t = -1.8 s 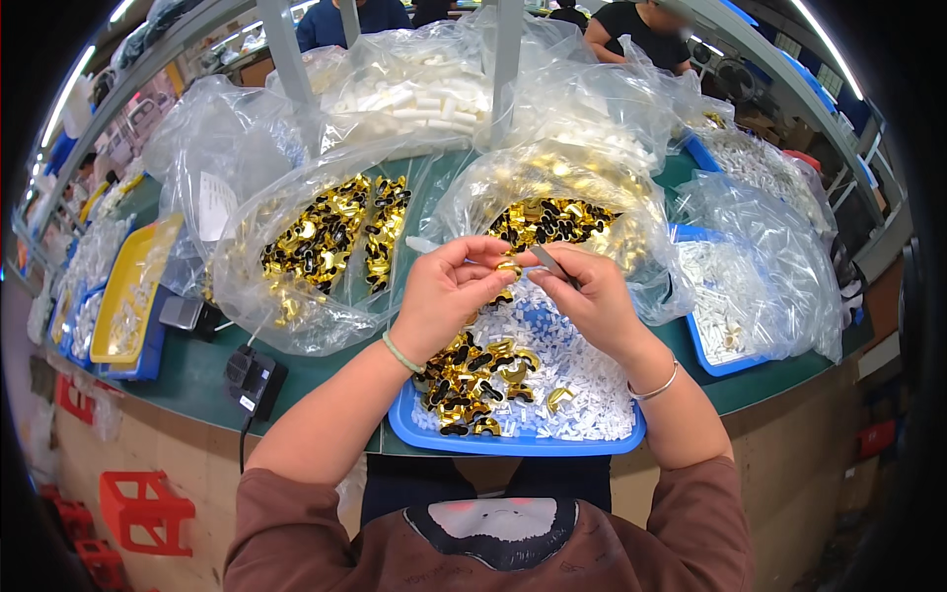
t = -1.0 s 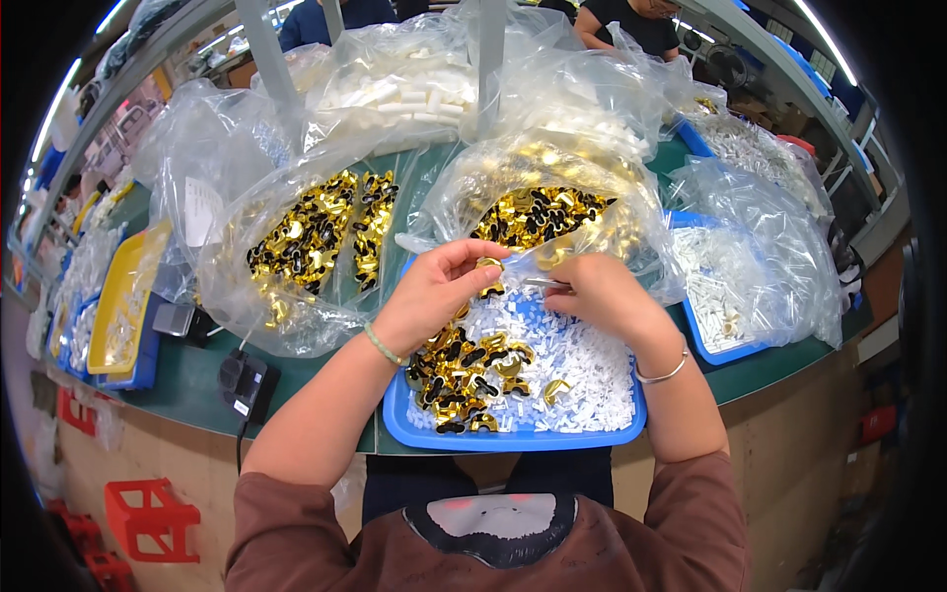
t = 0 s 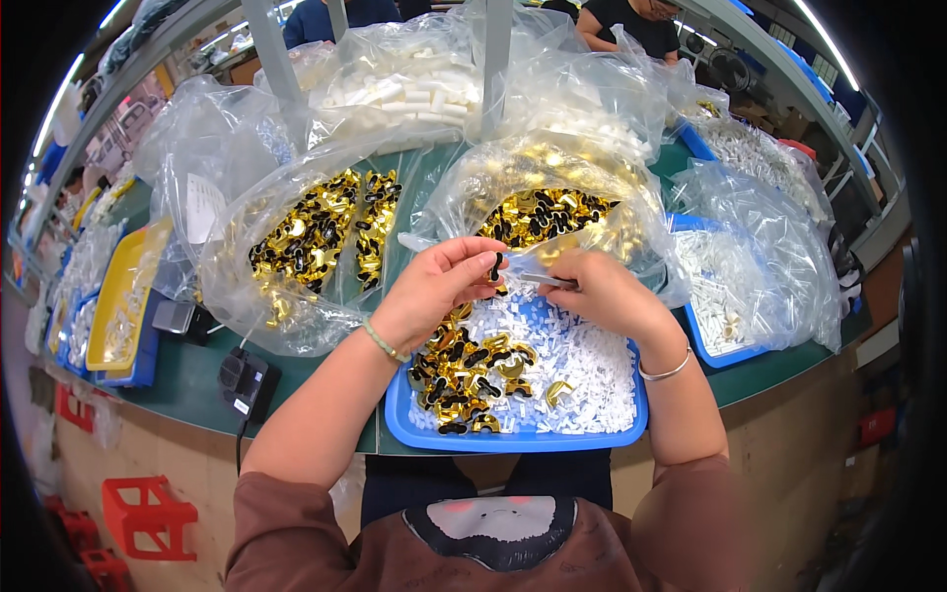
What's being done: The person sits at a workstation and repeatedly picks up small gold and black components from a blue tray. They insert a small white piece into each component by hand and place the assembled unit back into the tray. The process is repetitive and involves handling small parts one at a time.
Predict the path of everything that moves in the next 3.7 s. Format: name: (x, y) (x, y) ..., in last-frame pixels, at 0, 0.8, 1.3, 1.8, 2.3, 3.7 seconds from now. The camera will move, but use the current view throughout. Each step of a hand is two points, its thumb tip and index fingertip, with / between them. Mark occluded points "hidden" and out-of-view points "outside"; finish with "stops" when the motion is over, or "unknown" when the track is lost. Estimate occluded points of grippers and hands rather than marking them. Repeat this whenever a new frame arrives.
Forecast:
metal tweezers: (546, 280) (544, 275) (533, 310) (540, 288) (545, 275) (539, 280)
gold and black component: (496, 266) (497, 265) (488, 258) (496, 264) (511, 280) (507, 282)
left hand: (490, 258)/(503, 250) (488, 255)/(504, 243) (483, 249)/(496, 239) (488, 256)/(504, 245) (500, 273)/(519, 263) (497, 271)/(518, 269)
right hand: (552, 299)/(560, 287) (539, 288)/(548, 285) (523, 328)/(517, 313) (527, 309)/(524, 300) (531, 288)/(529, 273) (523, 290)/(517, 266)

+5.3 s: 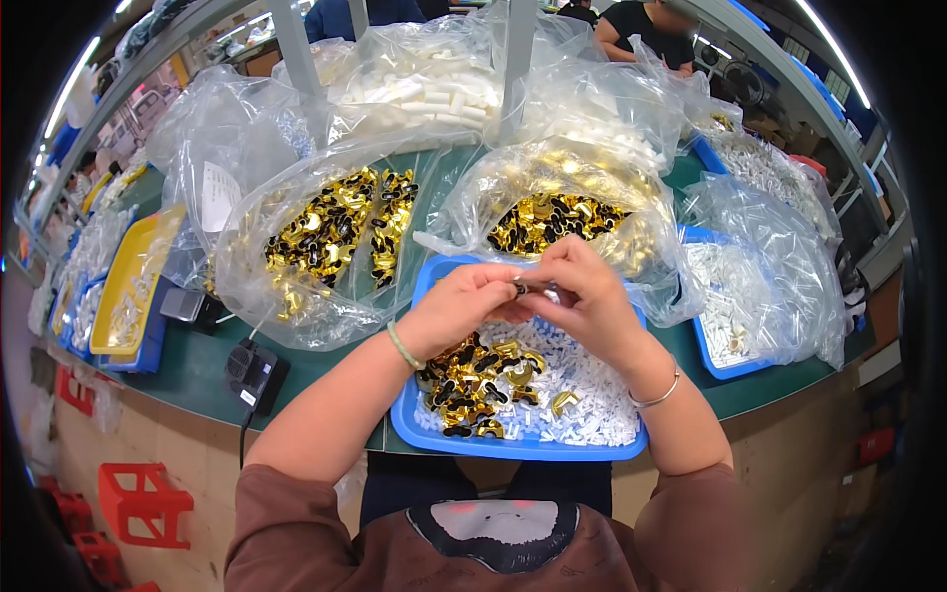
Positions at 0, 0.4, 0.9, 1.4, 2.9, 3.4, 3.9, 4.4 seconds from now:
metal tweezers: (545, 287) (540, 293) (616, 243) (571, 277) (614, 247) (538, 299) (556, 282) (554, 300)
gold and black component: (519, 287) (515, 291) (499, 267) (501, 263) (415, 210) hidden hidden hidden
gold and black component: hidden hidden hidden hidden (507, 296) (513, 300) (515, 266) (512, 254)
left hand: (515, 289)/(539, 284) (515, 288)/(541, 281) (496, 264)/(516, 251) (494, 267)/(518, 250) (389, 206)/(426, 193) (456, 218)/(482, 244) (507, 267)/(515, 249) (498, 258)/(509, 243)
right hand: (531, 305)/(524, 279) (532, 305)/(528, 286) (603, 233)/(590, 256) (543, 283)/(538, 265) (587, 254)/(581, 245) (528, 313)/(524, 294) (541, 308)/(538, 289) (538, 315)/(530, 304)

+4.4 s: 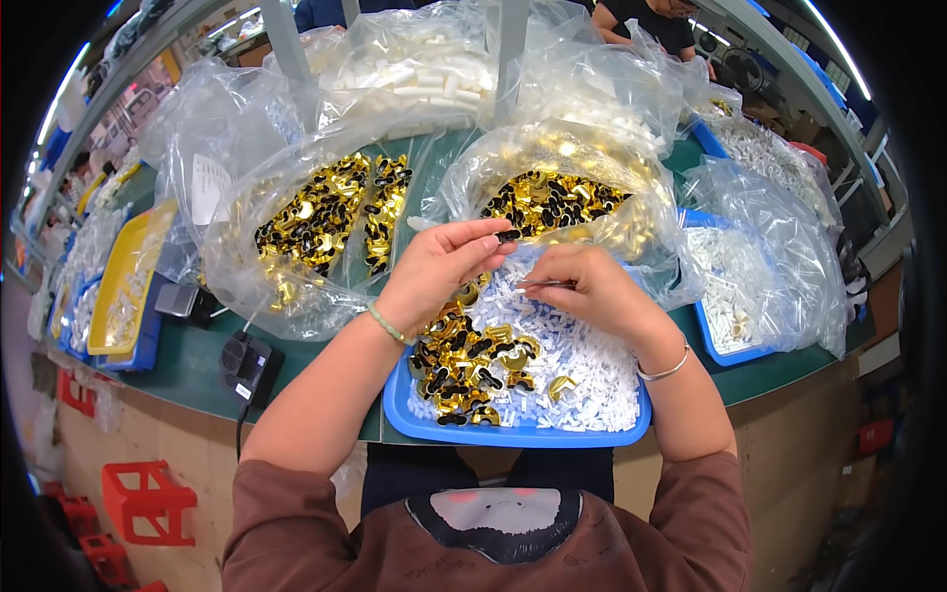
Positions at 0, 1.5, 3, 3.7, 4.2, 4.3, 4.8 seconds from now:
metal tweezers: (550, 284) (541, 254) (547, 269) (608, 230) (573, 240) (570, 242) (565, 274)
gold and black component: (506, 237) (518, 258) (519, 267) (498, 242) (499, 245) (499, 246) (499, 232)
left hand: (493, 241)/(504, 225) (510, 274)/(515, 241) (506, 273)/(524, 256) (493, 250)/(505, 235) (501, 258)/(509, 236) (503, 260)/(510, 237) (494, 240)/(499, 224)
right hand: (535, 299)/(526, 288) (534, 269)/(540, 266) (527, 284)/(527, 265) (584, 222)/(578, 240) (554, 244)/(553, 235) (552, 246)/(552, 236) (569, 263)/(558, 252)

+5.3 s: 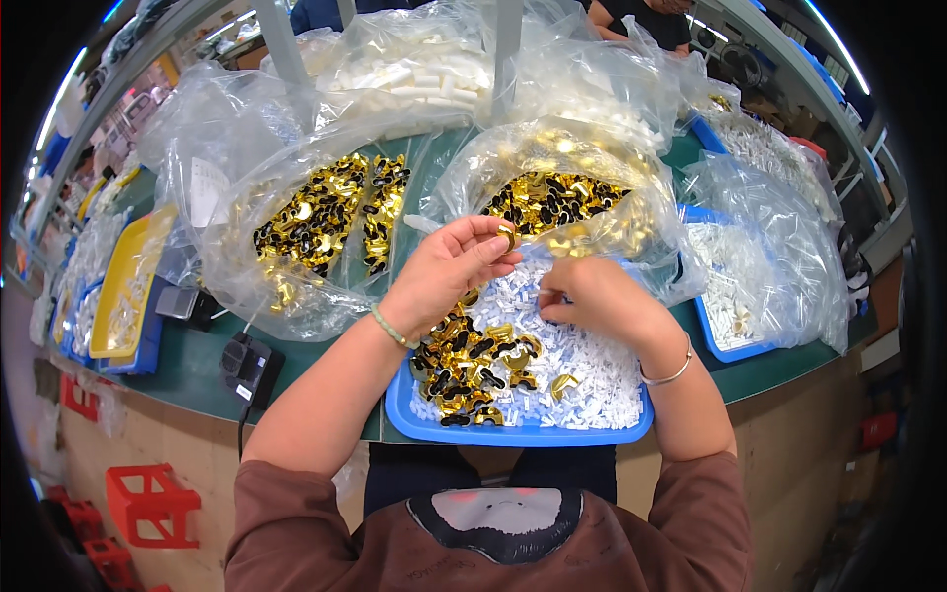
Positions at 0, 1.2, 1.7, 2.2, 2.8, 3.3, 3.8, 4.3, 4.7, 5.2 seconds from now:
metal tweezers: (562, 297) (571, 253) (577, 240) (577, 247) (566, 259) (556, 256) (570, 255) (547, 241) (558, 258) (570, 277)
gold and black component: (506, 238) (516, 256) (518, 247) (519, 250) (505, 239) (499, 234) (514, 245) (498, 239) (502, 239) hidden
left hand: (501, 240)/(510, 220) (515, 262)/(514, 244) (518, 262)/(508, 243) (520, 263)/(510, 243) (506, 251)/(495, 230) (501, 245)/(492, 225) (503, 239)/(515, 227) (491, 231)/(500, 221) (493, 232)/(505, 222) (312, 183)/(359, 153)
right hand: (552, 314)/(550, 303) (542, 258)/(535, 248) (541, 252)/(536, 244) (544, 256)/(541, 251) (540, 256)/(526, 237) (535, 260)/(517, 238) (546, 252)/(533, 235) (538, 269)/(517, 236) (542, 265)/(520, 234) (564, 281)/(555, 269)

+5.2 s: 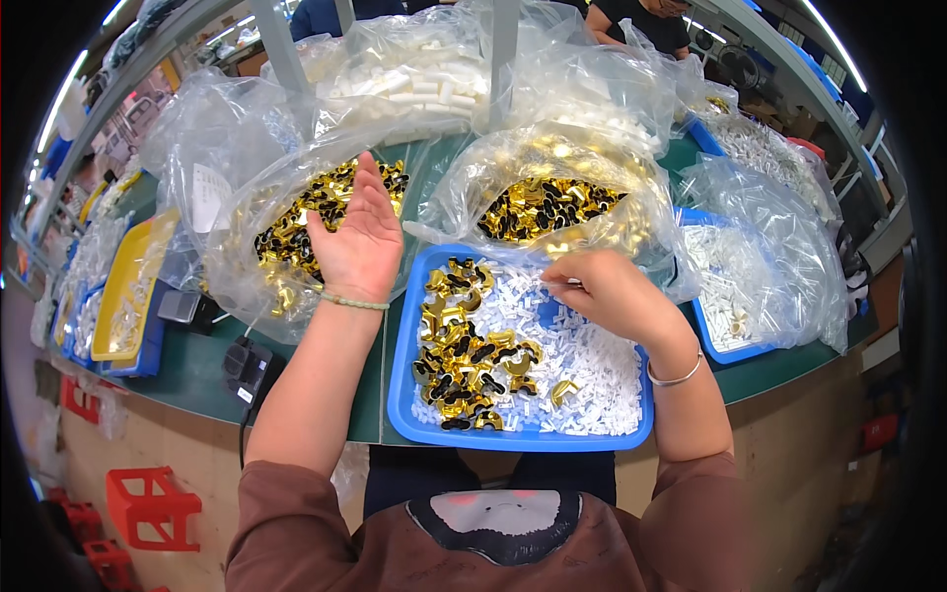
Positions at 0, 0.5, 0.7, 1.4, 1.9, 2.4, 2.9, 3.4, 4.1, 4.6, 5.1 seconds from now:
metal tweezers: (568, 281) (552, 301) (547, 304) (557, 261) (534, 265) (563, 261) (562, 264) (562, 268) (562, 277) (574, 262) (570, 237)
gold and black component: hidden (464, 291) (465, 296) (514, 282) (519, 274) (517, 270) (519, 273) (522, 275) (514, 268) (510, 256) (506, 249)
left hand: (312, 189)/(358, 159) (464, 310)/(475, 285) (471, 310)/(480, 290) (513, 278)/(523, 266) (510, 271)/(519, 263) (514, 267)/(523, 256) (514, 269)/(520, 255) (514, 270)/(524, 250) (506, 261)/(520, 240) (502, 250)/(515, 230) (499, 243)/(515, 226)
right hand: (562, 285)/(553, 274) (549, 320)/(547, 309) (546, 321)/(544, 307) (551, 280)/(540, 271) (545, 273)/(540, 260) (538, 264)/(535, 256) (539, 266)/(536, 256) (541, 271)/(537, 258) (539, 278)/(527, 260) (541, 267)/(525, 249) (558, 252)/(552, 234)

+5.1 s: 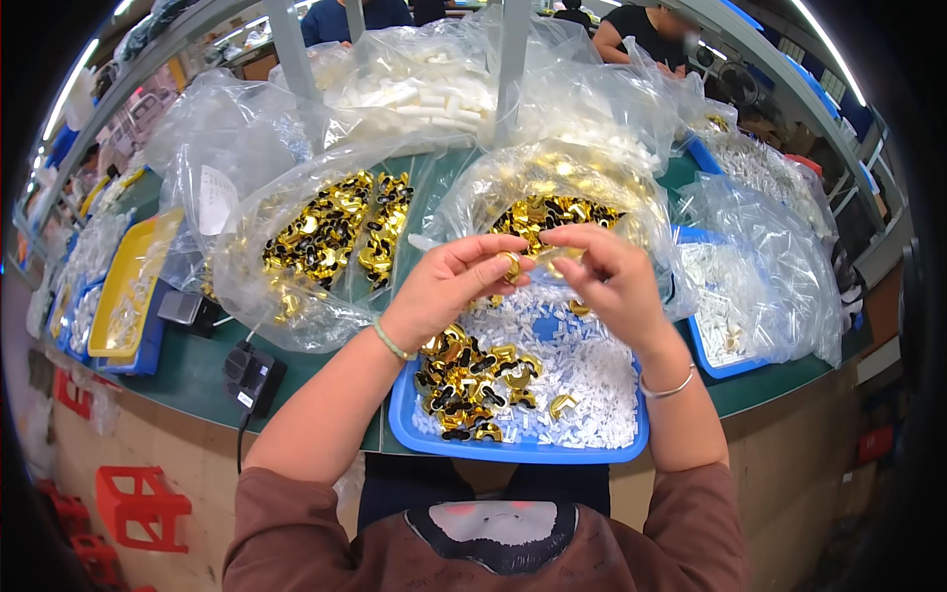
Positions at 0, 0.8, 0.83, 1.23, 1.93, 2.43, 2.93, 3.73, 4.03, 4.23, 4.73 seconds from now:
metal tweezers: (571, 256) (613, 301) (615, 300) hidden hidden (593, 342) (545, 299) (566, 274) (557, 283) (561, 285) (554, 289)
gold and black component: (509, 266) (493, 265) (493, 266) (485, 250) (468, 227) (483, 246) (488, 248) (514, 262) (517, 281) stops
left hand: (503, 260)/(518, 244) (504, 272)/(510, 259) (505, 272)/(509, 260) (495, 255)/(501, 241) (476, 231)/(479, 212) (489, 251)/(496, 233) (490, 250)/(499, 239) (496, 257)/(511, 248) (504, 266)/(522, 259) stops
right hand: (560, 271)/(554, 253) (618, 316)/(633, 309) (620, 314)/(635, 306) (622, 328)/(636, 318) (610, 299)/(613, 284) (598, 363)/(590, 339) (536, 314)/(528, 302) (547, 275)/(546, 267) (536, 281)/(538, 273) (535, 284)/(540, 275) (533, 292)/(539, 280)

